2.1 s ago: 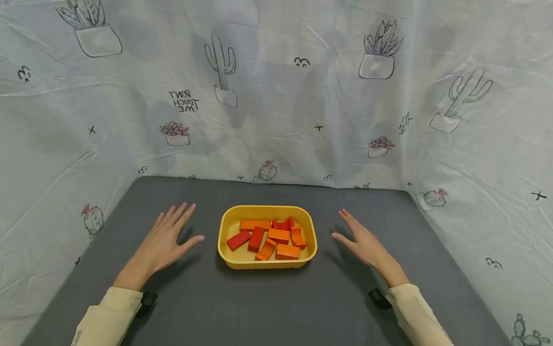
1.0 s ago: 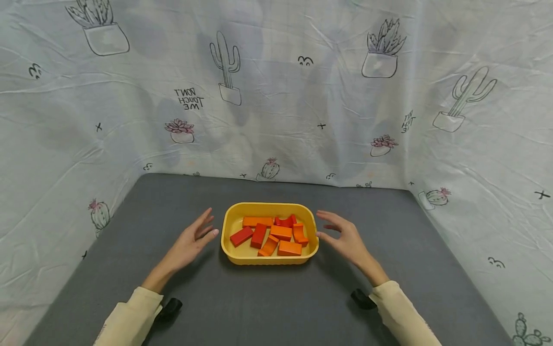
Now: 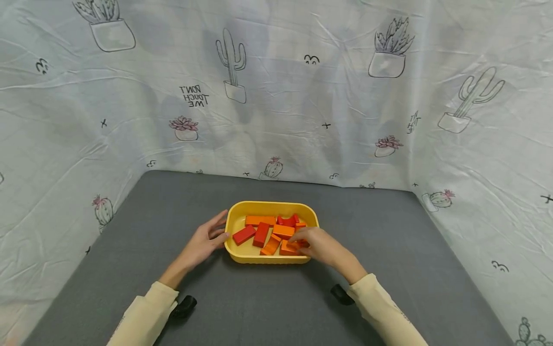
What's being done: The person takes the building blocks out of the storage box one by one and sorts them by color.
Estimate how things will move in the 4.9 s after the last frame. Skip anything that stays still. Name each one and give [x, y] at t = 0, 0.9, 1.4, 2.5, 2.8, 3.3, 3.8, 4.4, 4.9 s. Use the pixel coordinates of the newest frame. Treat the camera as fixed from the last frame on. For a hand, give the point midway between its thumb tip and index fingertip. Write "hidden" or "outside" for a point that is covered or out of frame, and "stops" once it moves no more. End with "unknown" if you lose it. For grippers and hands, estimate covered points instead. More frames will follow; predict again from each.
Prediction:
orange rectangular block: [290, 248] [290, 246] [301, 235] [333, 215] [334, 212] [328, 212] stops
right hand: [289, 250] [283, 247] [295, 238] [329, 216] [331, 215] [323, 214] [327, 214] [304, 228] [297, 244]

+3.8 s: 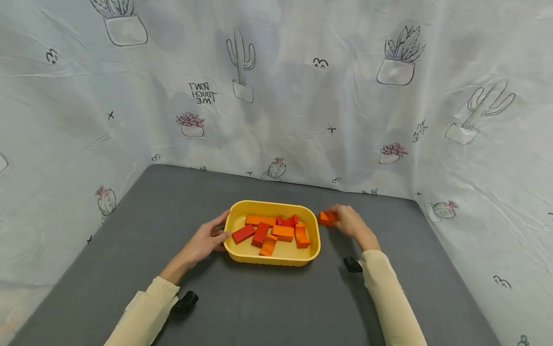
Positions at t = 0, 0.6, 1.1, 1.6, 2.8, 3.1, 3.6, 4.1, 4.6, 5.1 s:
orange arch block: [302, 235] [302, 235] [302, 235] [300, 230] [310, 217] [322, 211] [338, 211] [344, 214] [341, 217] [341, 218]
right hand: [328, 218] [304, 231] [296, 246] [297, 245] [309, 234] [323, 226] [336, 225] [343, 228] stops

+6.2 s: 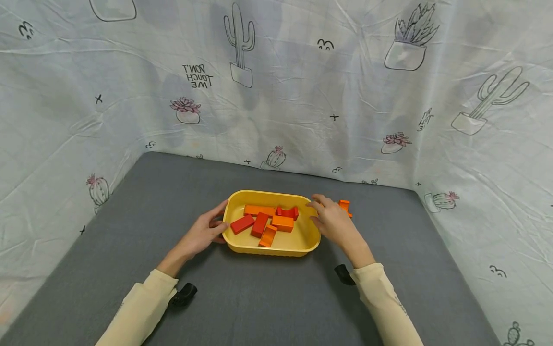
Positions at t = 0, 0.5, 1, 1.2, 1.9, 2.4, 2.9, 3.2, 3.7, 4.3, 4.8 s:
orange rectangular block: [283, 223] [283, 223] [282, 224] [283, 224] [284, 225] [293, 220] [304, 216] [314, 210] [339, 203] [361, 201] [364, 206]
right hand: [306, 214] [286, 227] [282, 230] [280, 229] [280, 230] [290, 227] [302, 221] [312, 215] [335, 208] [357, 204] [360, 208]

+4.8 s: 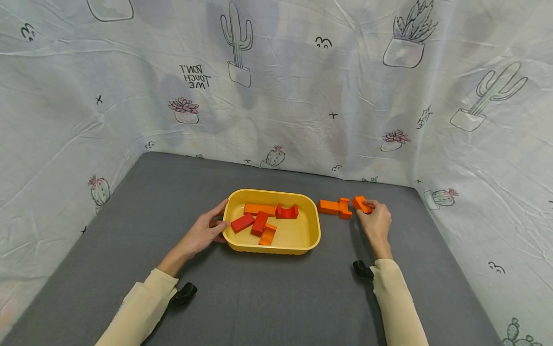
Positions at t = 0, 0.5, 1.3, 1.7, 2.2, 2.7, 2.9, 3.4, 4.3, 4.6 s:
right hand: [360, 207] [358, 209] [357, 210] [352, 207] [336, 210] [321, 215] [312, 217] [288, 228] [264, 231] [266, 231]

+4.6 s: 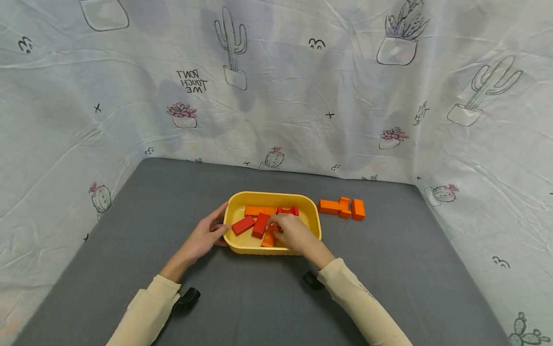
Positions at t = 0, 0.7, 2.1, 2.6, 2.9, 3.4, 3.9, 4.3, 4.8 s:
orange arch block: [269, 237] [279, 237] [313, 216] [329, 211] [341, 209] [365, 205] [375, 207] [377, 209] [373, 214]
right hand: [266, 232] [277, 230] [317, 208] [336, 204] [348, 204] [374, 203] [385, 205] [387, 208] [384, 212]

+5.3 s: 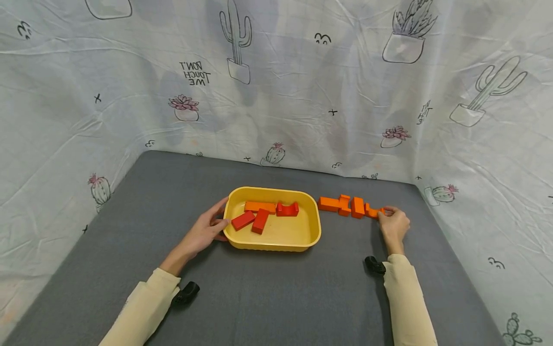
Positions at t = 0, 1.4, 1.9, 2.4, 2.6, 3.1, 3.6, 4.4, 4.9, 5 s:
right hand: [384, 210] [362, 202] [332, 204] [318, 205] [311, 205] [288, 211] [263, 214] stops

